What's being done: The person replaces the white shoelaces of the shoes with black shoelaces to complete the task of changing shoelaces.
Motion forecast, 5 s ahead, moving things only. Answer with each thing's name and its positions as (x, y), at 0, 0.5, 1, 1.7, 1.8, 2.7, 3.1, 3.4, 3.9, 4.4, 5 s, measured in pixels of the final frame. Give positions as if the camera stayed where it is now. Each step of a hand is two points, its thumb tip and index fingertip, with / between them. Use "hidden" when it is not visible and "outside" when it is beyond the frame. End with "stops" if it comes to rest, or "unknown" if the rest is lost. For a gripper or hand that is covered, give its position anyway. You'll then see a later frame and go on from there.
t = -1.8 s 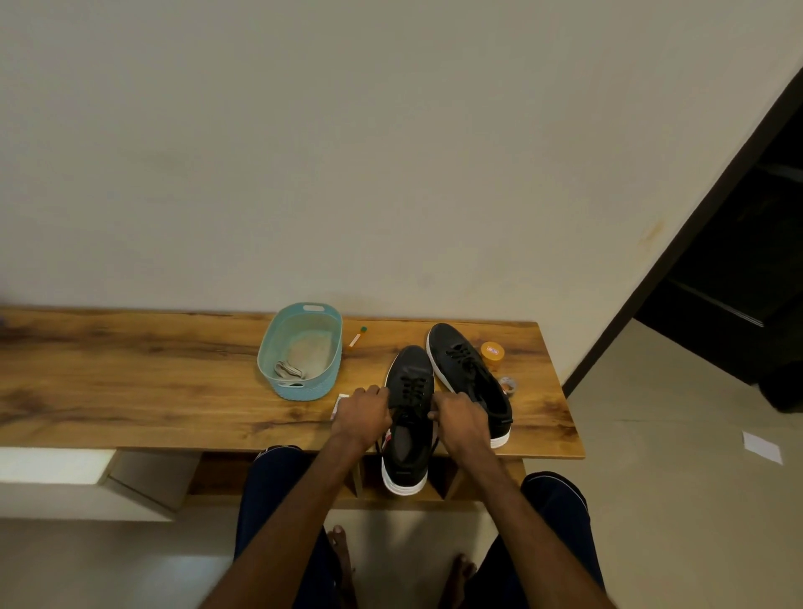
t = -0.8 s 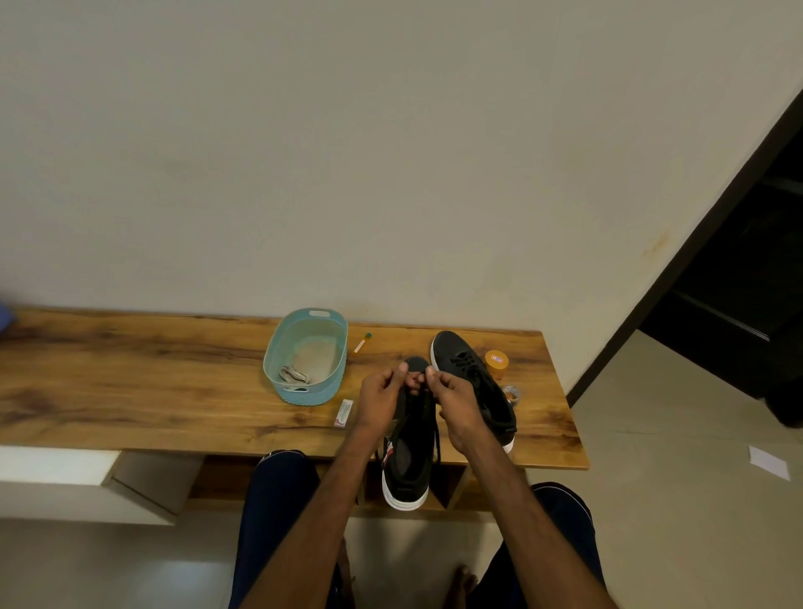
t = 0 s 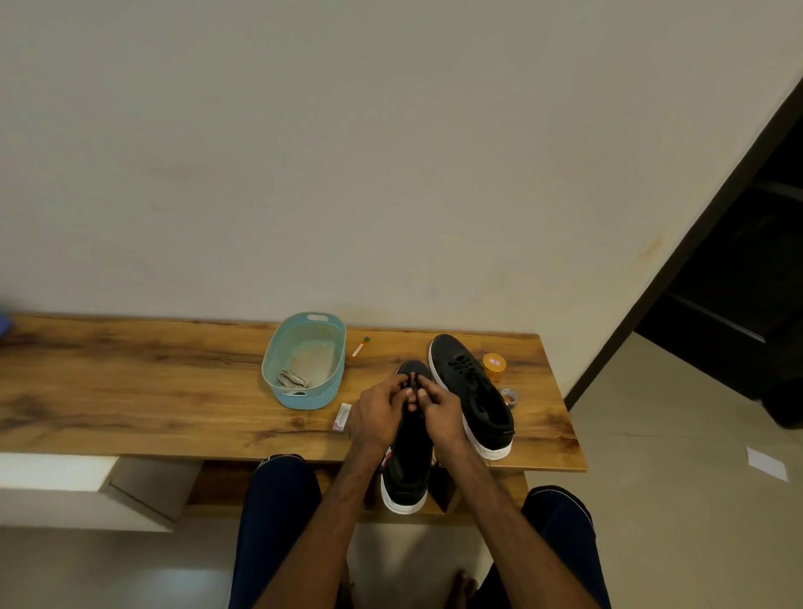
left hand: (406, 387)/(404, 372) (408, 395)/(402, 386) (413, 402)/(408, 389) (400, 400)/(397, 397) (401, 401)/(398, 399) (400, 404)/(397, 404) (398, 405)/(399, 411) (360, 405)/(358, 410) (359, 410)/(359, 411) (399, 433)/(395, 395) (400, 432)/(399, 416)
right hand: (418, 394)/(416, 377) (422, 393)/(422, 394) (413, 393)/(409, 404) (407, 411)/(407, 413) (409, 410)/(409, 417) (412, 408)/(417, 403) (412, 417)/(409, 409) (439, 426)/(442, 424) (454, 433)/(456, 425) (426, 437)/(426, 429) (414, 467)/(413, 457)

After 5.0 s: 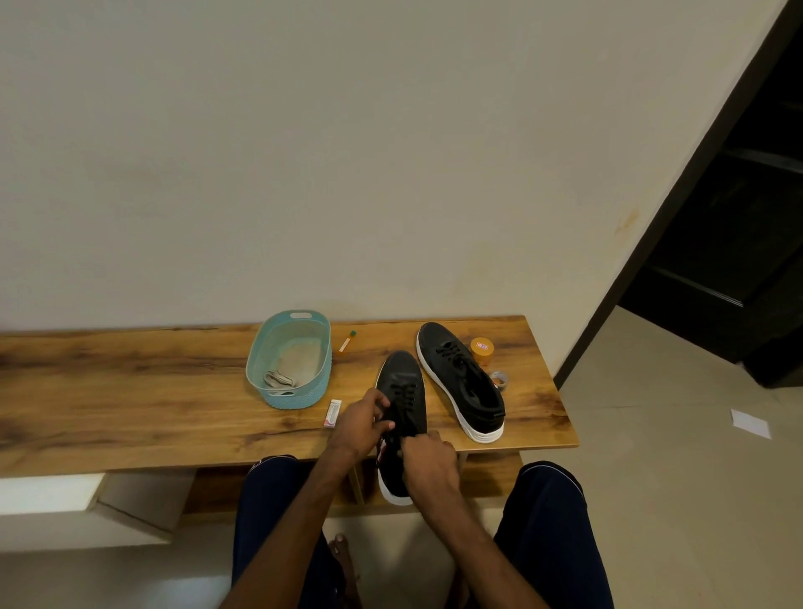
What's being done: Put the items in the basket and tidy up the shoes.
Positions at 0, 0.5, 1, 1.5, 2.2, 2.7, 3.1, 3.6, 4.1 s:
black sneaker with white sole: (401, 423) (401, 425) (402, 424) (399, 424) (393, 388) (390, 365) stops
black sneaker with white sole: (460, 382) (460, 382) (460, 382) (458, 379) (443, 389) (434, 362) stops
small tape roll: (498, 380) (498, 380) (498, 380) (498, 380) (498, 380) (498, 380) (498, 380) (492, 379) (480, 400)
left hand: (390, 424)/(388, 408) (398, 433)/(401, 422) (397, 472)/(405, 447) (411, 489)/(408, 442) (392, 435)/(408, 403) (394, 409)/(411, 378) (390, 414)/(407, 378) (369, 431)/(358, 388) (338, 430)/(333, 407)
right hand: (407, 458)/(405, 448) (413, 453)/(409, 442) (426, 455)/(416, 447) (473, 432)/(480, 394) (456, 446)/(434, 417) (443, 402)/(428, 385) (444, 405)/(430, 387) (484, 393)/(496, 364) (480, 400)/(478, 382)

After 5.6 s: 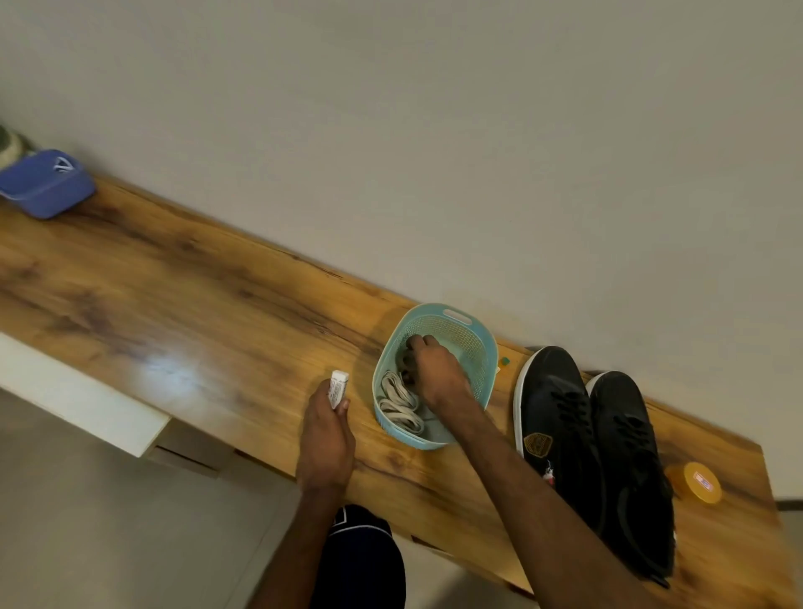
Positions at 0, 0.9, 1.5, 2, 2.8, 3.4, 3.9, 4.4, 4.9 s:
small tape roll: (406, 358) (426, 342) stops
small orange jar: (695, 482) (695, 482) (673, 456) (705, 413) (443, 354) (456, 352) stops
small white and pink box: (338, 388) (339, 387) (354, 394) (358, 398) (347, 396) (329, 406) (426, 358) (405, 362) (409, 353)
left hand: (343, 400)/(329, 380) (342, 400)/(330, 379) (350, 405)/(340, 392) (351, 410)/(341, 391) (347, 406)/(336, 393) (336, 402)/(334, 386) (352, 400)/(334, 382) (350, 402)/(337, 393) (350, 399)/(337, 391)
right hand: (418, 375)/(412, 346) (471, 345)/(470, 320) (667, 464)/(688, 450) (695, 416)/(734, 401) (448, 362)/(452, 331) (349, 389)/(348, 381) (442, 357)/(438, 347) (426, 366)/(417, 353) (420, 346)/(424, 340)

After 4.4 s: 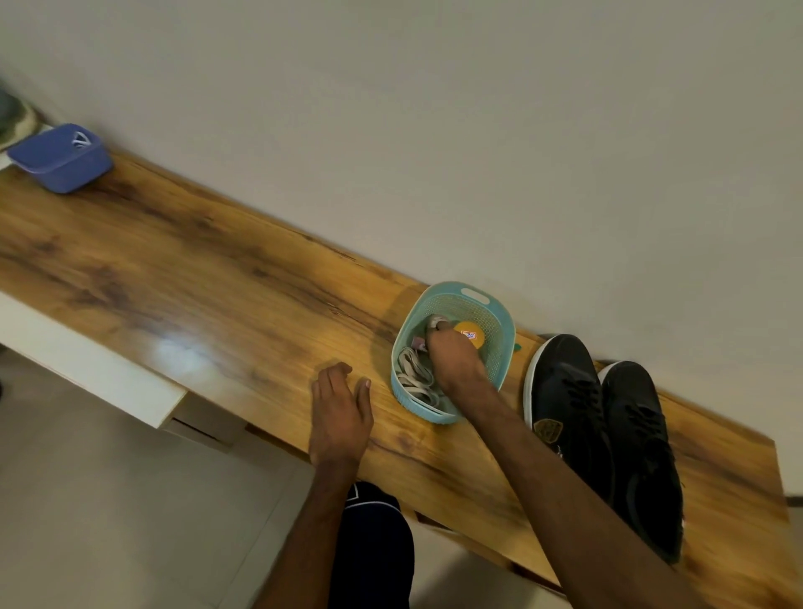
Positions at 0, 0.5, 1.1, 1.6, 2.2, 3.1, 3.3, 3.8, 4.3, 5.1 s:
black sneaker with white sole: (571, 421) (571, 421) (571, 421) (571, 421) (571, 421) (571, 421) (571, 421) (571, 421) (571, 421) (571, 442)
small yellow stick with green tip: (517, 348) (517, 348) (531, 327) (544, 308) (492, 326) (424, 349) (424, 349) (443, 342) stops
light blue plastic basket: (452, 352) (452, 352) (452, 352) (452, 352) (452, 352) (452, 352) (452, 352) (453, 346) (470, 325) (475, 344)
left hand: (362, 382)/(349, 372) (362, 378)/(349, 371) (361, 380)/(350, 373) (363, 381)/(351, 374) (365, 379)/(352, 374) (366, 380)/(353, 374) (364, 380)/(352, 374) (361, 381)/(353, 374) (362, 382)/(353, 376) (570, 513)/(541, 458)
right hand: (439, 349)/(430, 336) (433, 329)/(437, 323) (510, 353)/(507, 344) (559, 323)/(564, 317) (444, 339)/(434, 331) (446, 352)/(436, 345) (442, 358)/(438, 358) (393, 390)/(409, 388) (423, 361)/(430, 355) (663, 520)/(662, 509)

